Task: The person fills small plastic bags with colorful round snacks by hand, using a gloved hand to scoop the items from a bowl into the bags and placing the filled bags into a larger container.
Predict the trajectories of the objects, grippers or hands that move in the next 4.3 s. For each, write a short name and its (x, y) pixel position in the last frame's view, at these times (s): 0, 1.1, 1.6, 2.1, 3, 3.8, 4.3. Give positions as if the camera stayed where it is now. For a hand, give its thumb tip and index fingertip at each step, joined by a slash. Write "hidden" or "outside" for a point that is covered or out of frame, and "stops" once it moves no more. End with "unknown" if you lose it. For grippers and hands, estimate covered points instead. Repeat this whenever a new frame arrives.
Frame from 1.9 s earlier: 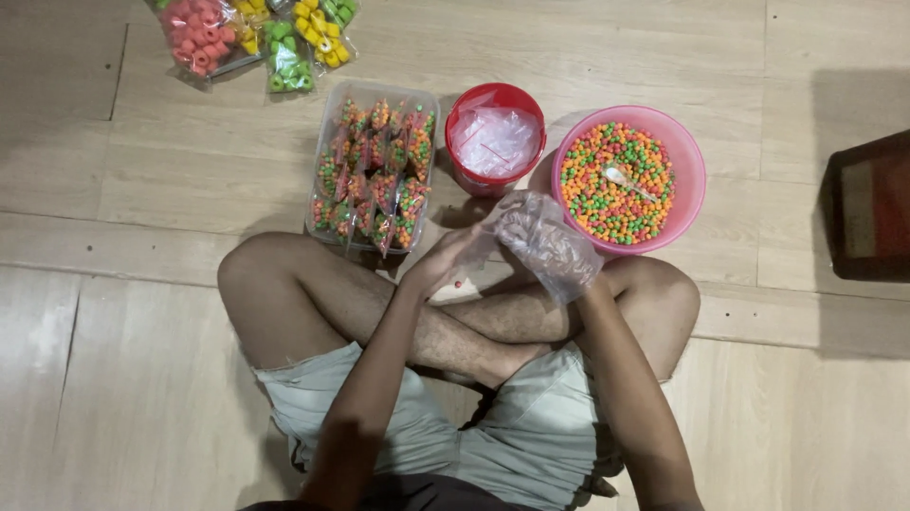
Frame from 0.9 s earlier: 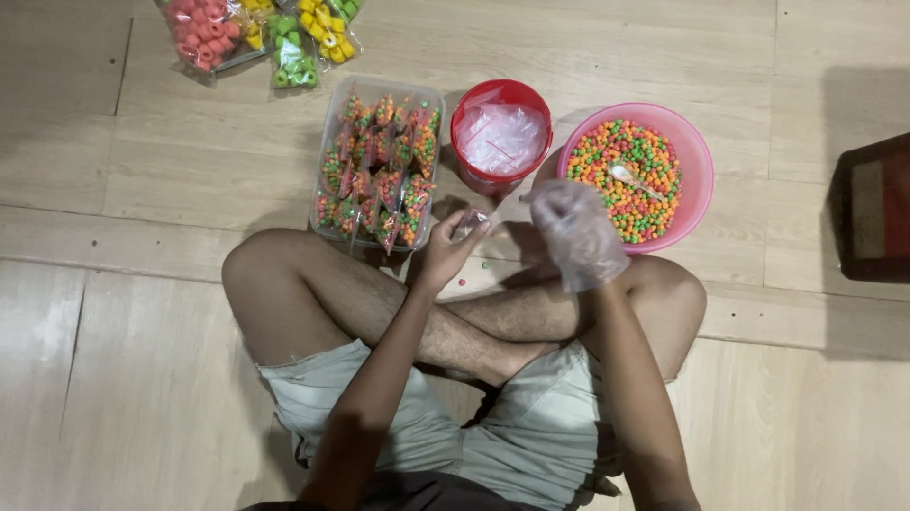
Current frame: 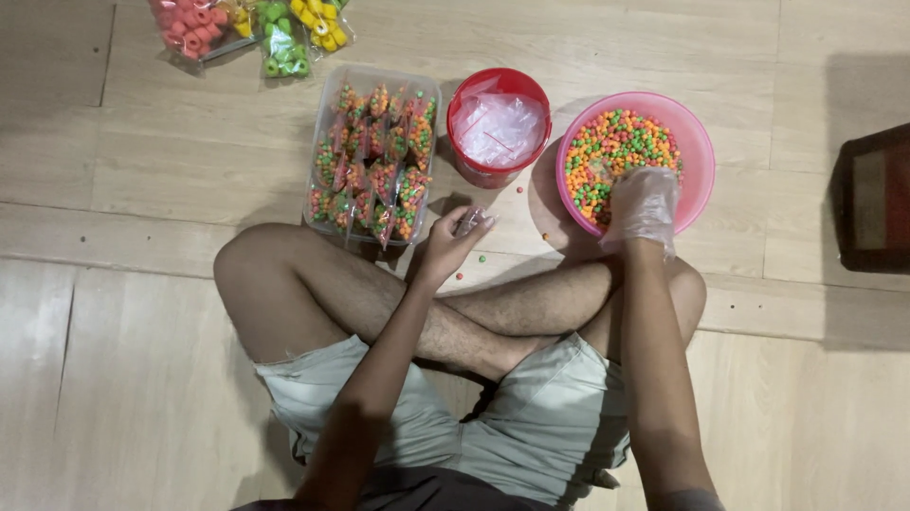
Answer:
small clear plastic bag: (469, 221) (471, 225) (469, 222) (471, 222) (471, 221) (481, 235) (544, 206)
clear plastic spoon: (610, 173) (588, 177) (633, 150) (608, 161) hidden hidden hidden
left hand: (495, 223)/(486, 211) (495, 226)/(485, 210) (492, 221)/(485, 210) (493, 222)/(485, 207) (490, 219)/(485, 203) (499, 240)/(490, 218) (565, 209)/(551, 184)
right hand: (628, 182)/(623, 187) (601, 193)/(610, 175) (629, 173)/(635, 172) (625, 170)/(630, 168) (655, 166)/(650, 156) (596, 188)/(596, 188) (628, 171)/(629, 177)

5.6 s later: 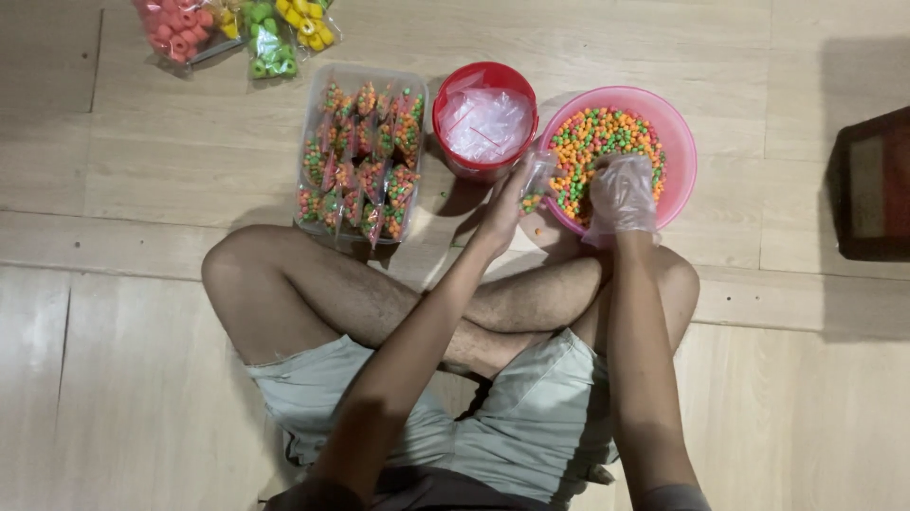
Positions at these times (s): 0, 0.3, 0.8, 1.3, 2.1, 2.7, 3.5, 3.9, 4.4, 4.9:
small clear plastic bag: (535, 183) (532, 187) (567, 175) (579, 164) (549, 175) (545, 187) (571, 179) (576, 162) (578, 157) (560, 177)
clear plastic spoon: hidden hidden hidden (609, 140) (614, 159) (618, 157) (626, 153) (626, 137) (622, 149) (622, 152)
left hand: (535, 147)/(553, 156) (566, 187)/(550, 172) (585, 187)/(571, 156) (595, 171)/(583, 139) (524, 134)/(546, 146) (531, 142)/(554, 162) (570, 154)/(557, 158) (584, 126)/(593, 137) (590, 174)/(581, 133) (578, 195)/(565, 159)
right hand: (602, 173)/(593, 172) (610, 164)/(604, 169) (625, 149)/(616, 149) (637, 131)/(626, 128) (625, 165)/(614, 159) (617, 164)/(612, 167) (628, 162)/(616, 153) (675, 136)/(658, 130) (647, 159)/(642, 162) (612, 169)/(604, 168)

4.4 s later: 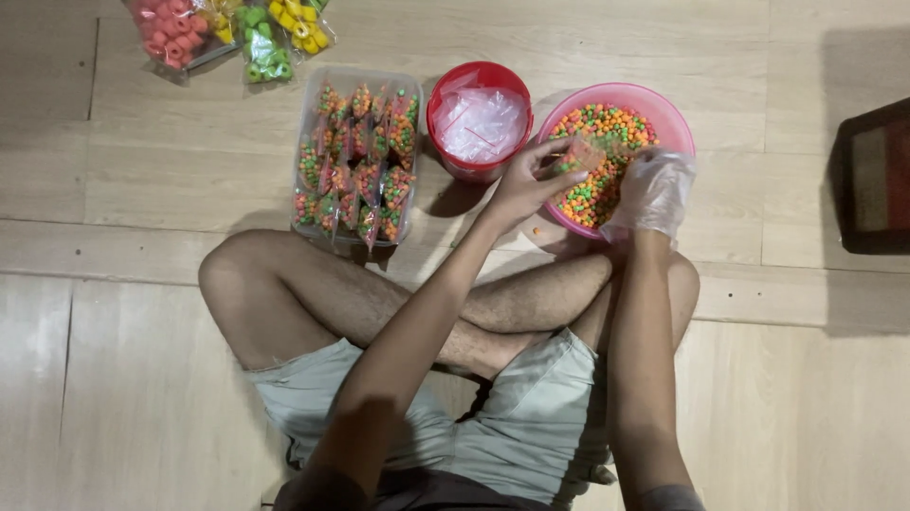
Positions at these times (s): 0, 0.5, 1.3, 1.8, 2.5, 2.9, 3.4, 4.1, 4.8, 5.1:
small clear plastic bag: (574, 159) (557, 179) (568, 170) (567, 157) (570, 167) (563, 167) (557, 175) (569, 173) stops
clear plastic spoon: (620, 149) (620, 153) (619, 160) (640, 124) hidden hidden hidden (608, 158) (616, 149) (623, 146)
left hand: (586, 176)/(577, 135) (575, 197)/(562, 161) (585, 189)/(580, 152) (594, 170)/(572, 145) (590, 161)/(578, 145) (580, 167)/(569, 151) (573, 177)/(562, 157) (582, 174)/(578, 155) (578, 167)/(573, 148) (574, 163)/(569, 147)
right hand: (645, 159)/(641, 162) (610, 170)/(602, 168) (636, 160)/(623, 147) (678, 144)/(664, 128) (616, 175)/(605, 173) (608, 173)/(605, 174) (642, 158)/(628, 159) (635, 158)/(617, 152) (643, 148)/(625, 140) (652, 142)/(635, 132)

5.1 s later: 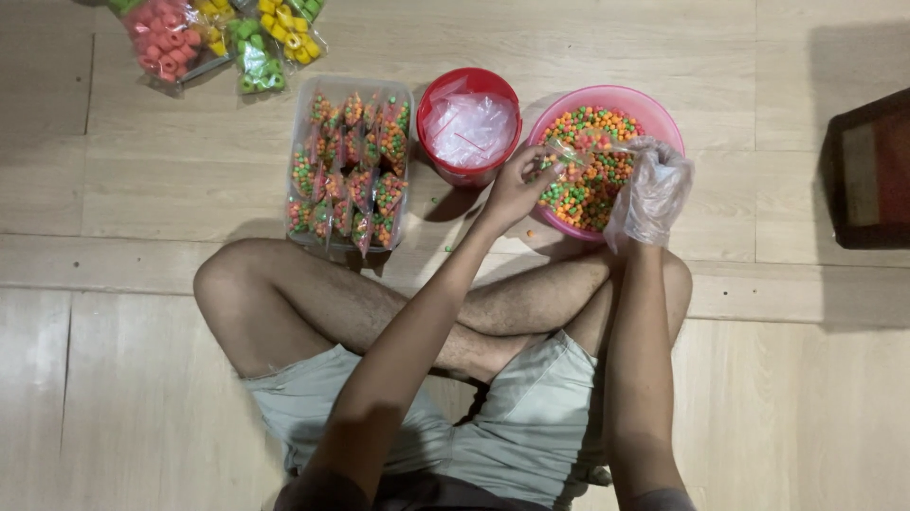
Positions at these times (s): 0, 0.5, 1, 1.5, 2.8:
left hand: (561, 164)/(556, 149) (573, 163)/(573, 145) (565, 143)/(565, 137) stops
right hand: (638, 141)/(621, 132) (632, 145)/(626, 138) (629, 145)/(625, 135) (614, 147)/(624, 132) (563, 147)/(565, 144)

